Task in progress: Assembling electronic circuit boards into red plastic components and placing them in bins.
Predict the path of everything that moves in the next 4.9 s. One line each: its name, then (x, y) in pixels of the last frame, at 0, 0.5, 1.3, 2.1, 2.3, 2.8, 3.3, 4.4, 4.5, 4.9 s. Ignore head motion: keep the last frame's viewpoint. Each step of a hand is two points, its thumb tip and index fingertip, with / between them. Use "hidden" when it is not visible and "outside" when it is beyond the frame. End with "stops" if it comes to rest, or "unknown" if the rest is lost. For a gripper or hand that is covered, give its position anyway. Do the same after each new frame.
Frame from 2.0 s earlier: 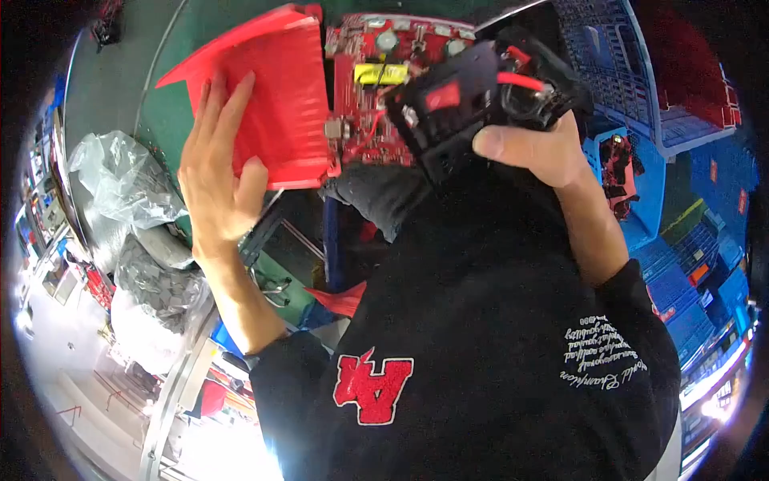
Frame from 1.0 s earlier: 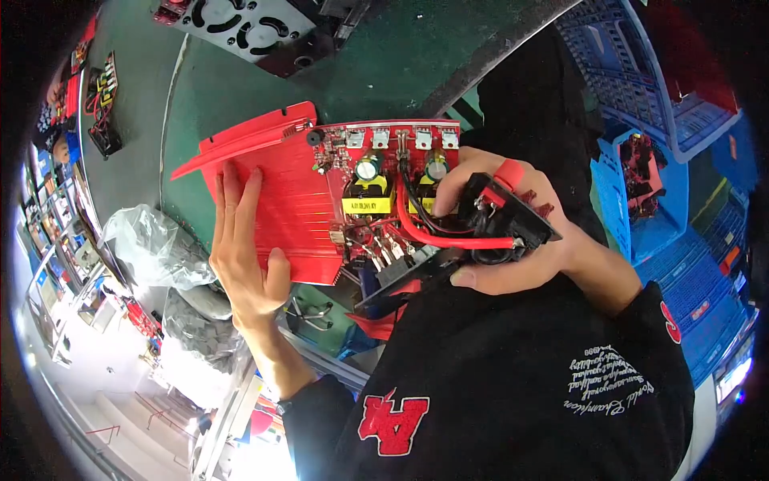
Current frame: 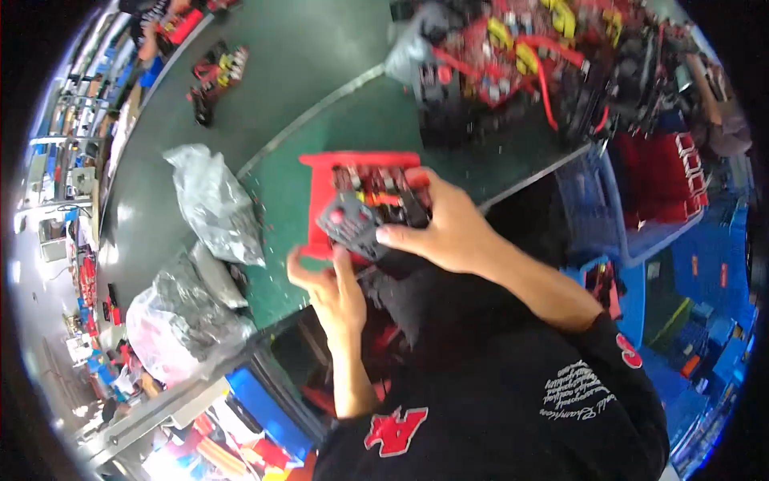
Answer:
red ribbed inverter housing: (342, 198) (301, 64) outside outside outside outside hidden hidden hidden hidden
red circuit board with black end panels: (375, 198) (298, 50) outside outside outside outside hidden hidden hidden hidden
red circuit board with black end panels: (219, 75) (219, 75) (213, 92) (343, 153) (325, 144) (410, 200) (431, 209) (628, 305) (628, 305) (606, 300)
red ribbed inverter housing: hidden hidden hidden hidden hidden hidden hidden (678, 205) (679, 204) (710, 226)
left hand: (343, 253)/(305, 254) (305, 84)/(305, 74) (207, 100)/(205, 108) (296, 153)/(272, 153) (273, 144)/(259, 130) (367, 203)/(369, 204) (428, 228)/(412, 200) (674, 211)/(675, 199) (679, 202)/(676, 194) (692, 238)/(697, 238)
right hand: (385, 234)/(398, 182) (436, 186)/(446, 138) (471, 231)/(474, 211) (402, 178)/(399, 185) (377, 143)/(385, 162) (435, 179)/(445, 158) (463, 262)/(459, 234) (616, 359)/(620, 324) (615, 362)/(622, 325) (619, 332)/(624, 291)

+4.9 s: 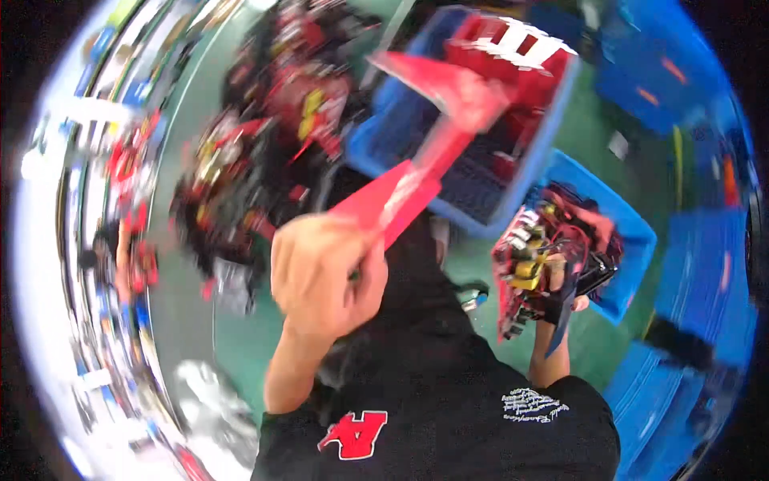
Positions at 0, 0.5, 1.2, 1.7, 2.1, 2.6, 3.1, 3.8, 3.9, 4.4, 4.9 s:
red circuit board with black end panels: (526, 267) (418, 264) (412, 312) (398, 320) (399, 328) (396, 326) (393, 328) (394, 323) (387, 326) (369, 325) (372, 344)
red ribbed inverter housing: (427, 150) (255, 373) (278, 363) (285, 363) (283, 365) (282, 360) (279, 359) (276, 361) (280, 361) (264, 360) (264, 361)
left hand: (372, 235)/(370, 231) (283, 398)/(278, 392) (259, 382)/(248, 388) (255, 379)/(249, 383) (257, 386)/(248, 387) (266, 389)/(263, 390) (259, 384)/(254, 385) (259, 386)/(242, 385) (263, 389)/(247, 395) (241, 341)/(229, 340) (237, 358)/(232, 347)
right hand: (576, 278)/(548, 234) (510, 269)/(454, 268) (475, 269)/(425, 278) (459, 287)/(431, 292) (464, 291)/(436, 298) (411, 258)/(388, 265) (422, 279)/(393, 282) (436, 291)/(403, 291) (430, 299)/(395, 297) (431, 311)/(389, 306) (428, 339)/(390, 325)

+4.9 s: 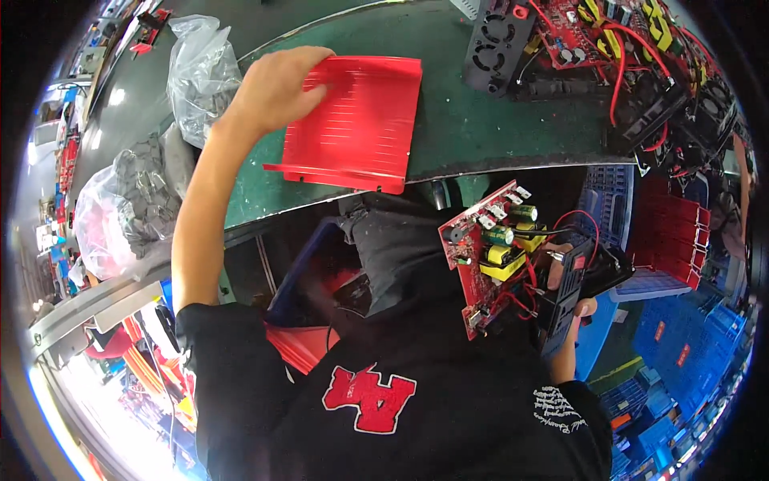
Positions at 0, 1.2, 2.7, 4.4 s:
red circuit board with black end panels: (493, 256) (484, 255) (492, 224) (550, 207)
red circuit board with black end panels: hidden outside (215, 13) hidden
left hand: (315, 73)/(329, 55) (348, 76)/(359, 58) (190, 16)/(183, 22) unknown
right hand: (569, 325)/(552, 278) (553, 352)/(544, 295) (554, 310)/(545, 230) (588, 289)/(568, 222)

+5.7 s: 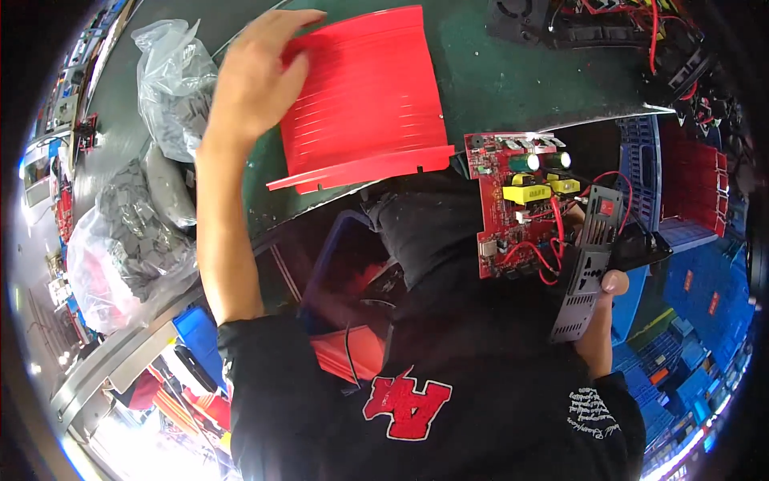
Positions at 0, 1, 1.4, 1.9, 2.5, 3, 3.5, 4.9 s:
red circuit board with black end panels: (519, 202) (463, 83) (468, 80) (468, 101) stops
red ribbed inverter housing: (363, 102) (322, 115) (322, 115) (322, 115) (322, 115) (345, 116) (337, 118) (328, 116)
left hand: (294, 44)/(320, 11) (274, 189)/(245, 179) (224, 183)/(228, 184) (174, 194)/(177, 199) (426, 170)/(434, 175) (350, 99)/(317, 91) (340, 102)/(322, 107) (354, 115)/(346, 127)
right hand: (604, 271)/(588, 208) (548, 122)/(550, 74) (549, 126)/(602, 91) (564, 140)/(639, 126) (481, 147)/(467, 131) (338, 45)/(338, 43) (355, 61)/(341, 54) (356, 73)/(344, 71)

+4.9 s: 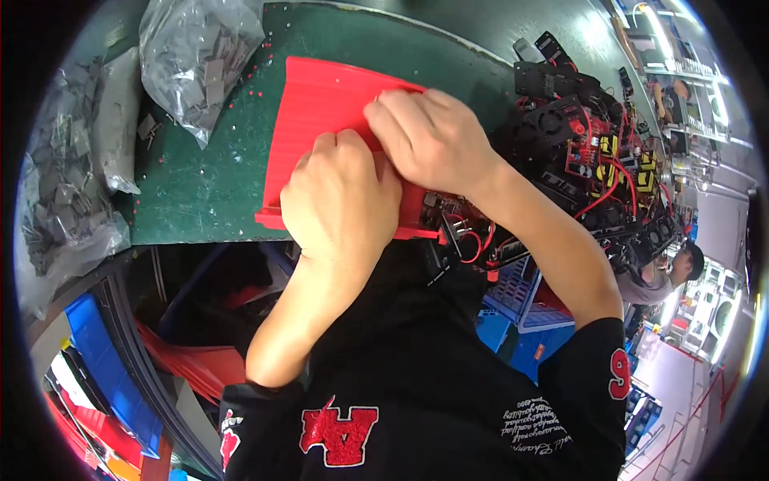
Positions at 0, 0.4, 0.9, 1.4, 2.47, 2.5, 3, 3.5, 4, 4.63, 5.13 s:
red circuit board with black end panels: (460, 219) (460, 219) (460, 219) (460, 219) (460, 219) (460, 219) (460, 219) (460, 219) (460, 219) (480, 188) (472, 213)
red circuit board with black end panels: (525, 9) (525, 9) (525, 9) outside (633, 149) (631, 147) (703, 171) (656, 196) (660, 194) hidden hidden
left hand: (370, 159)/(354, 165) (397, 165)/(411, 156) (185, 154)/(184, 158) (300, 159)/(284, 161) (333, 142)/(307, 150) (333, 143)/(307, 150) (340, 140)/(318, 145) (351, 136)/(302, 128) (329, 150)/(298, 162) (439, 219)/(428, 185) (487, 195)/(473, 163)
right hand: (395, 123)/(388, 114) (409, 121)/(414, 114) outside unknown

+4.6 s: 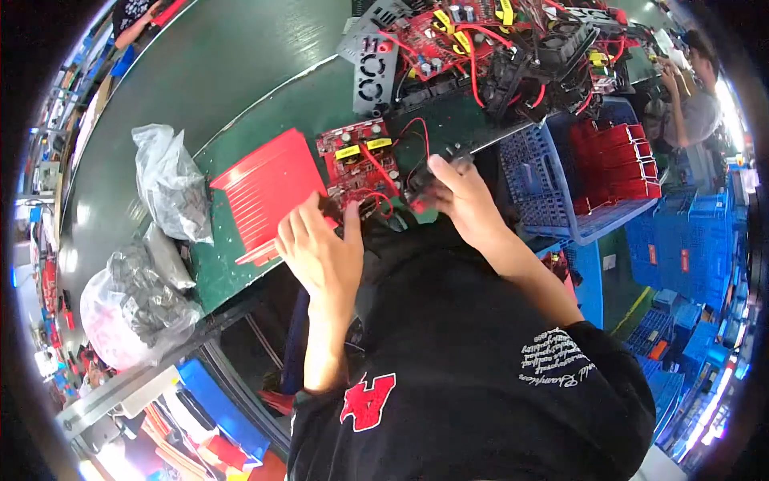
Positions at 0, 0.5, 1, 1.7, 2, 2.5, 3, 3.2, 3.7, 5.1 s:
red circuit board with black end panels: (361, 162) (380, 180) (371, 172) (421, 196) (399, 195) (400, 184) (396, 192) stops
red ribbed inverter housing: (274, 195) (274, 195) (274, 195) (229, 226) (281, 201) (321, 187) (324, 186) (326, 185) (326, 183) (314, 186)
left hand: (350, 204)/(314, 193) (367, 163)/(354, 148) (412, 158)/(368, 158) (180, 192)/(175, 181) (265, 155)/(262, 144) (319, 207)/(313, 166) (315, 210)/(312, 173) (316, 210)/(312, 172) (318, 208)/(314, 172) (316, 219)/(308, 177)
right hand: (438, 162)/(434, 160) (429, 184)/(420, 164) (414, 191)/(417, 160) (476, 237)/(482, 200) (492, 222)/(462, 199) (432, 227)/(448, 194) (419, 237)/(435, 203) (421, 237)/(436, 205) (428, 234)/(440, 205) (418, 266)/(432, 210)

